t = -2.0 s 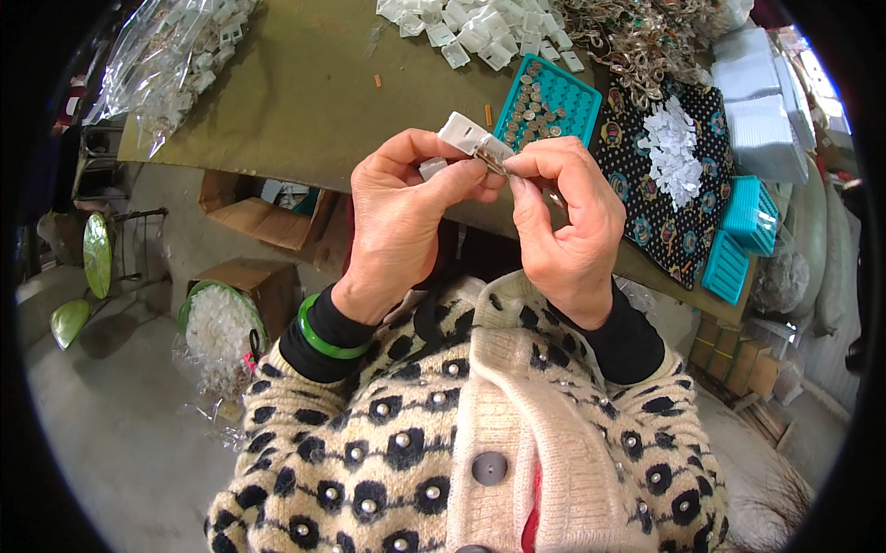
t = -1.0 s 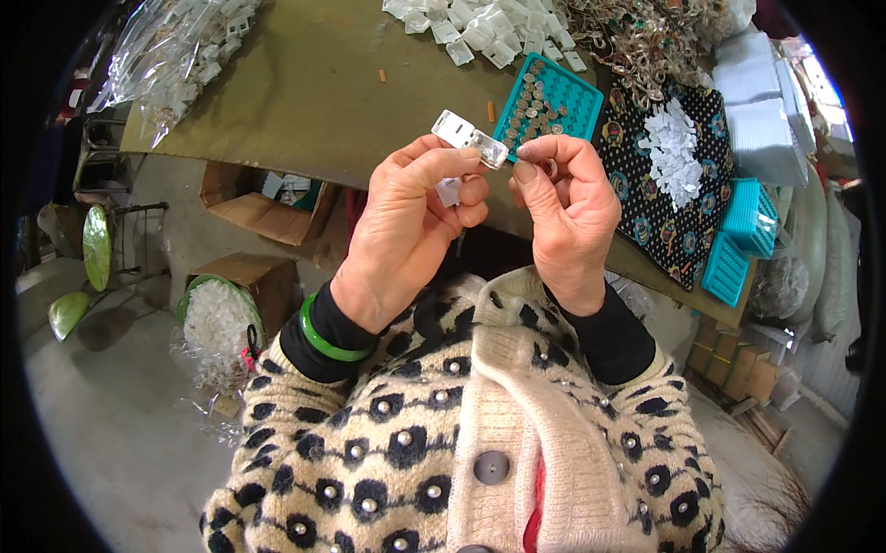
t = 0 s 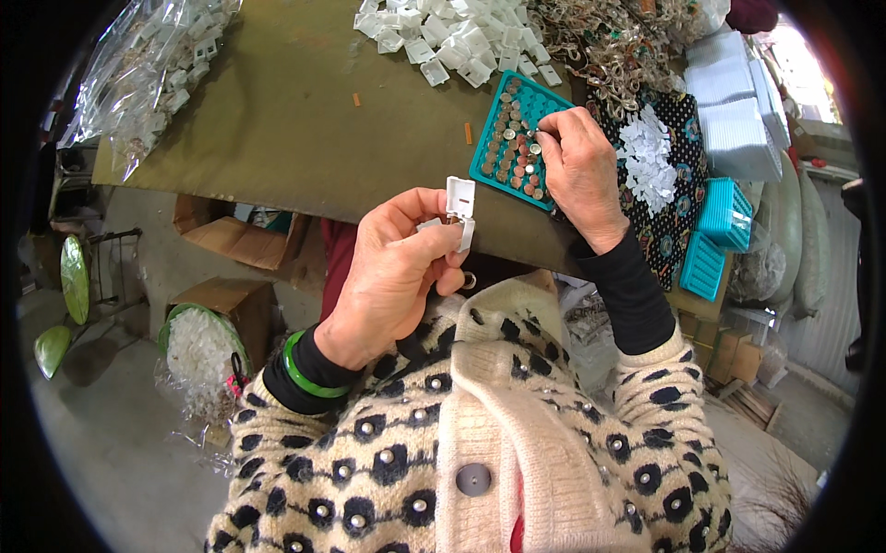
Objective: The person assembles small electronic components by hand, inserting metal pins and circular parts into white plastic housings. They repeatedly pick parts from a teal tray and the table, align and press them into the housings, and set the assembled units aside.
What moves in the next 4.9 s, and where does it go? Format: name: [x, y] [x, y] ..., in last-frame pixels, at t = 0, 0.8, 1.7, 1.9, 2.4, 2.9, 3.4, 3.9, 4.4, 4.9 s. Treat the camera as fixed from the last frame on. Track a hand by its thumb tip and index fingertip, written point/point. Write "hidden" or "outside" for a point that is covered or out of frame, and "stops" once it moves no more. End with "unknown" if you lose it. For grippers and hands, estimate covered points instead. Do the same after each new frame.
white hinged plastic housing: [461, 212] [472, 202] [475, 175] [472, 172] [481, 166] [496, 175] [484, 193] [472, 151] [474, 154] [482, 167]
closed white plastic housing: [429, 225] [441, 210] [429, 204] [425, 203] [431, 201] [443, 206] [442, 212] [440, 217] [421, 196] [423, 201]
LED wire with small circuit board: [467, 276] [479, 252] [476, 254] [468, 247] [459, 247] [471, 253] [491, 262] [482, 234] [466, 238] [466, 254]
silver button battery: hidden hidden [518, 122] [519, 122] [484, 180] [497, 192] [487, 179] [476, 165] hidden hidden
silver button battery: hidden hidden hidden hidden hidden hidden hidden [516, 138] [482, 168] [479, 186]
left hand: [461, 230]/[464, 214] [466, 221]/[468, 202] [472, 205]/[473, 172] [471, 204]/[468, 165] [483, 205]/[476, 169] [495, 213]/[488, 175] [487, 204]/[480, 192] [455, 173]/[469, 146] [449, 182]/[465, 149] [460, 193]/[470, 171]
right hand: [545, 132]/[549, 127] [536, 133]/[536, 126] [530, 124]/[524, 118] [528, 125]/[530, 120] [502, 188]/[492, 172] [515, 195]/[518, 180] [528, 145]/[531, 139] [522, 142]/[527, 136] [487, 170]/[493, 154] [486, 189]/[493, 174]

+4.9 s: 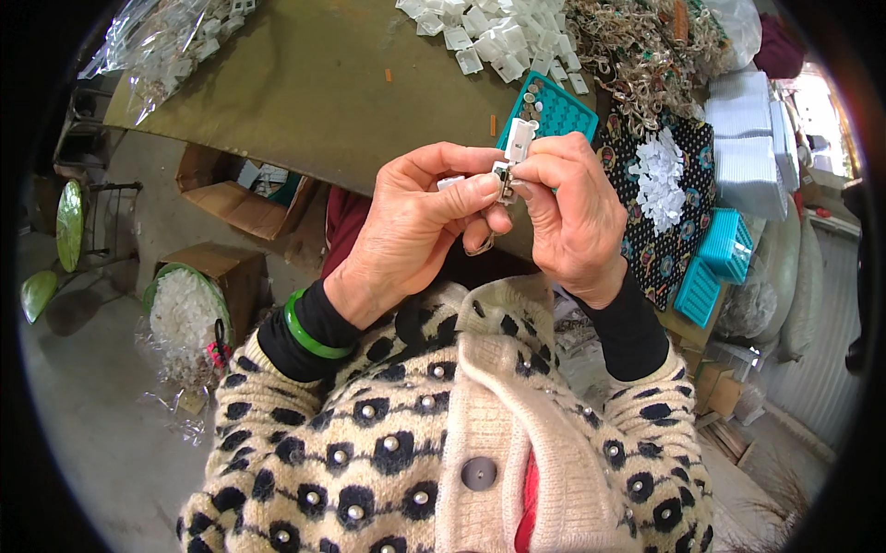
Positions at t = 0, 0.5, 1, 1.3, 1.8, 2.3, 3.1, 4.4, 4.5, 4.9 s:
white hinged plastic housing: [514, 158] [531, 170] [540, 198] [532, 193] [519, 212] [521, 202] [523, 203] [503, 202] [504, 203] [514, 218]
closed white plastic housing: [450, 182] [481, 190] [495, 199] [494, 199] [493, 199] [492, 198] [484, 196] [459, 197] [457, 197] [467, 201]
LED wire with small circuit board: [485, 241] [509, 250] [513, 263] [489, 256] [484, 256] [520, 248] [498, 253] [487, 260] [486, 260] hidden
small white plastic tab: hidden hidden hidden hidden hidden hidden [602, 200] [516, 194] [512, 191] [520, 202]
left hand: [488, 180]/[500, 161] [517, 200]/[507, 180] [526, 201]/[521, 181] [511, 183]/[512, 173] [505, 189]/[500, 187] [520, 209]/[516, 173] [507, 195]/[523, 171] [484, 181]/[504, 181] [487, 182]/[504, 182] [507, 195]/[509, 194]
right hand: [513, 180]/[525, 166] [537, 178]/[541, 123] [555, 176]/[562, 165] [521, 213]/[534, 175] [518, 218]/[526, 176] [620, 187]/[622, 177] [607, 205]/[609, 199] [529, 196]/[529, 187] [526, 197]/[527, 189] [534, 209]/[537, 203]

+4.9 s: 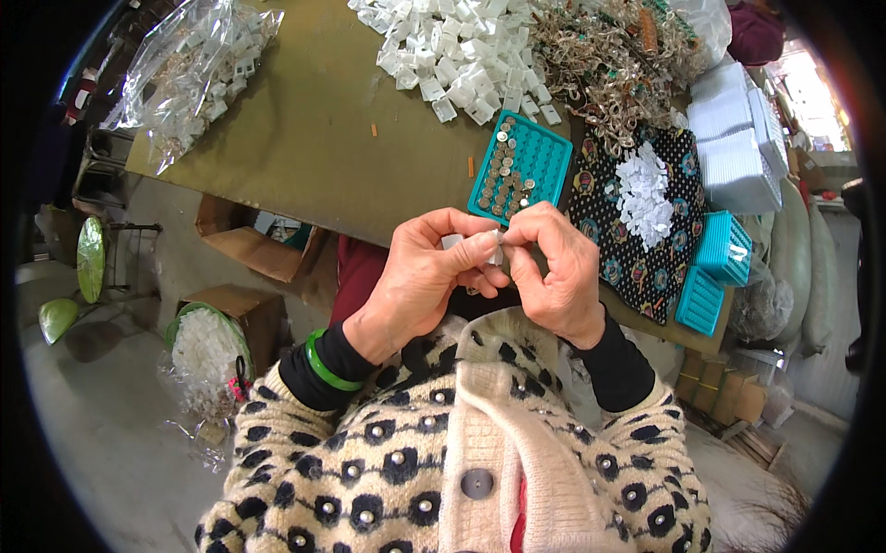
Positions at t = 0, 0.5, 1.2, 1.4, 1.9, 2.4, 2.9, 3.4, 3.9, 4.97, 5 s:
white hinged plastic housing: [496, 253] [496, 240] [410, 183] [408, 158] [419, 176] [419, 176] [411, 178] [407, 177] [407, 177] [416, 180] [415, 180]
white hinged plastic housing: hidden hidden [498, 96] [463, 123] [435, 161] [433, 160] [425, 158] [423, 156] [423, 156] [435, 160] [434, 159]
closed white plastic housing: [453, 242] [459, 235] [386, 167] [391, 171] [402, 180] [403, 183] hidden hidden hidden hidden hidden
LED wire with small circuit board: hidden hidden [432, 217] [437, 204] [442, 222] [450, 216] [454, 212] [452, 216] stops
left hand: [487, 232]/[490, 232] [490, 227]/[493, 220] [426, 145]/[432, 140] [444, 147]/[446, 133] [445, 180]/[439, 163] [448, 185]/[440, 161] [445, 181]/[433, 163] [444, 179]/[428, 164] [442, 177]/[428, 162] [454, 183]/[436, 170] [453, 183]/[436, 170]
right hand: [515, 243]/[515, 237] [519, 204]/[520, 200] [494, 105]/[493, 105] [470, 133]/[473, 139] [572, 64]/[569, 55] [603, 39]/[604, 40] [607, 54]/[615, 58] [623, 54]/[622, 58] [627, 61]/[633, 64] [535, 73]/[540, 66] [540, 67]/[544, 60]

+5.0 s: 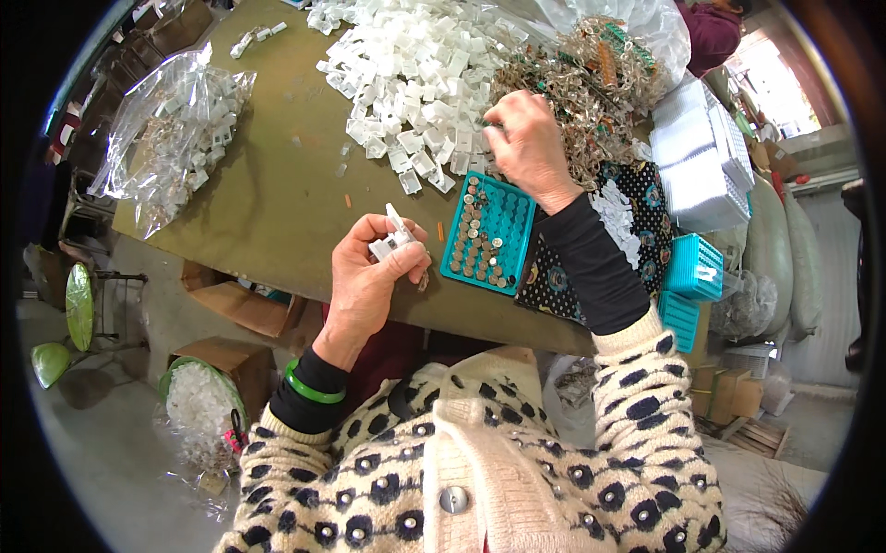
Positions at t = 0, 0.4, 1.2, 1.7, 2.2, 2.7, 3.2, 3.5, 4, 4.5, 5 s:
white hinged plastic housing: [383, 246] [381, 247] [416, 241] [418, 239] [412, 239] [405, 223] [405, 217] hidden hidden hidden hidden
white hinged plastic housing: [399, 225] [396, 228] [442, 208] [450, 211] [449, 214] [438, 195] [436, 194] [456, 214] [437, 188] [380, 135] [362, 197]
closed white plastic housing: hidden hidden [401, 246] [406, 245] [399, 242] [394, 227] [394, 224] hidden hidden hidden hidden
LED wire with small circuit board: [489, 126] [576, 91] [516, 217] [490, 247] [487, 269] [475, 259] [459, 230] [461, 228] [463, 226] [428, 182] [387, 232]
left hand: [417, 246]/[401, 235] [413, 245]/[401, 232] [438, 236]/[445, 205] [446, 243]/[444, 209] [450, 245]/[438, 217] [442, 226]/[433, 202] [445, 212]/[438, 198] [453, 212]/[452, 196] [438, 198]/[442, 178] [376, 151]/[385, 135] [360, 212]/[363, 190]
right hand: [492, 123]/[495, 116] [592, 73]/[582, 72] [524, 196]/[523, 184] [499, 227]/[504, 222] [482, 228]/[484, 227] [466, 220]/[464, 220] [475, 225]/[482, 221] [473, 214]/[480, 213] [469, 207]/[475, 213] [454, 176]/[454, 169] [498, 243]/[501, 238]

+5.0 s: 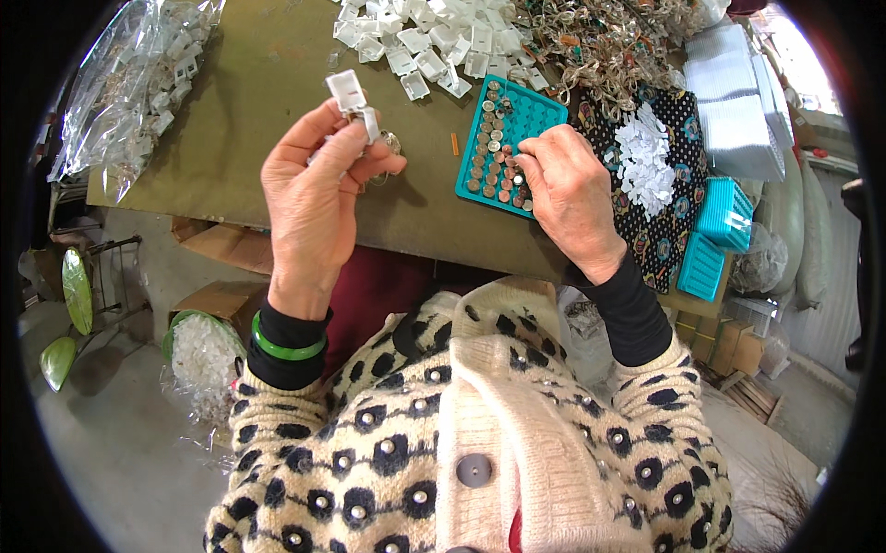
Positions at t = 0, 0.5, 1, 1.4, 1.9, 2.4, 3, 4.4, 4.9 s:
white hinged plastic housing: [354, 105] [380, 122] [421, 121] [413, 111] [419, 104] [428, 96] [455, 125] [439, 125] [444, 111]
LED wire with small circuit board: [388, 145] [407, 150] [438, 157] [427, 176] [424, 178] [428, 173] [439, 200] [443, 201] [428, 215]
silver button battery: hidden hidden [523, 162] [502, 184] [474, 213] hidden hidden hidden hidden
left hand: [352, 123]/[356, 97] [388, 138]/[390, 114] [419, 146]/[422, 113] [412, 135]/[414, 105] [417, 127]/[422, 94] [426, 120]/[427, 88] [450, 155]/[448, 122] [441, 139]/[441, 132] [425, 129]/[441, 106]
right hand: [524, 159]/[528, 153] [534, 160]/[532, 154] [535, 166]/[537, 163] [528, 167]/[525, 161] [533, 185]/[536, 181] [494, 221]/[490, 211] [493, 224]/[493, 222] [544, 152]/[543, 142] [544, 207]/[545, 197]

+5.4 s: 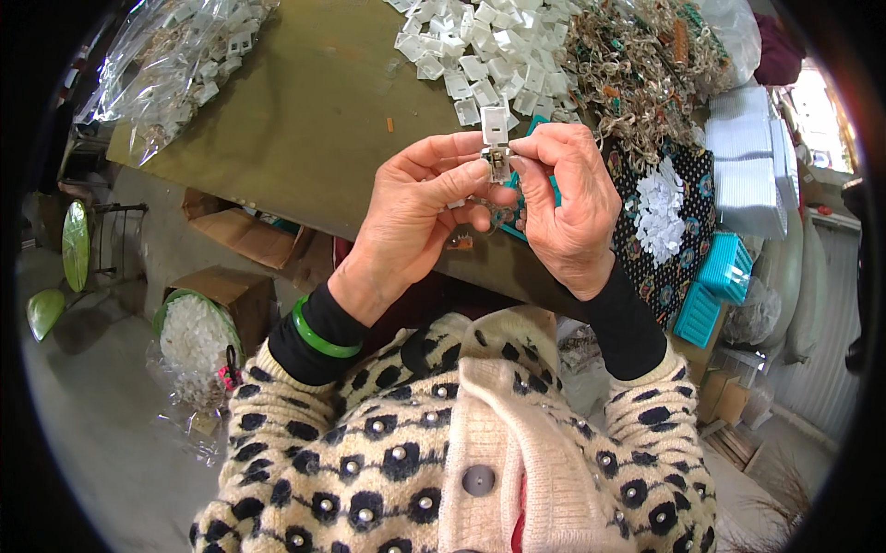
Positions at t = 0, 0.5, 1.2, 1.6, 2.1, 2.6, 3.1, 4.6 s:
white hinged plastic housing: [496, 144] [492, 145] [496, 140] [496, 148] [472, 138] [460, 142] [447, 128] [473, 170]
LED wire with small circuit board: [461, 238] [483, 208] [487, 196] [473, 210] [459, 209] [446, 213] [493, 196] [460, 228]
silver button battery: [508, 158] [489, 162] hidden hidden hidden hidden hidden hidden
left hand: [477, 162]/[488, 140] [472, 162]/[483, 146] [481, 163]/[480, 147] [471, 150]/[479, 141] [451, 141]/[461, 130] [430, 120]/[440, 146] [429, 131]/[434, 104] [455, 151]/[472, 144]
right hand: [517, 156]/[521, 143] [501, 166]/[506, 151] [499, 141]/[491, 100] [515, 133]/[513, 109] [475, 157]/[474, 115] [439, 150]/[447, 113] [657, 195]/[659, 186] [488, 165]/[497, 158]

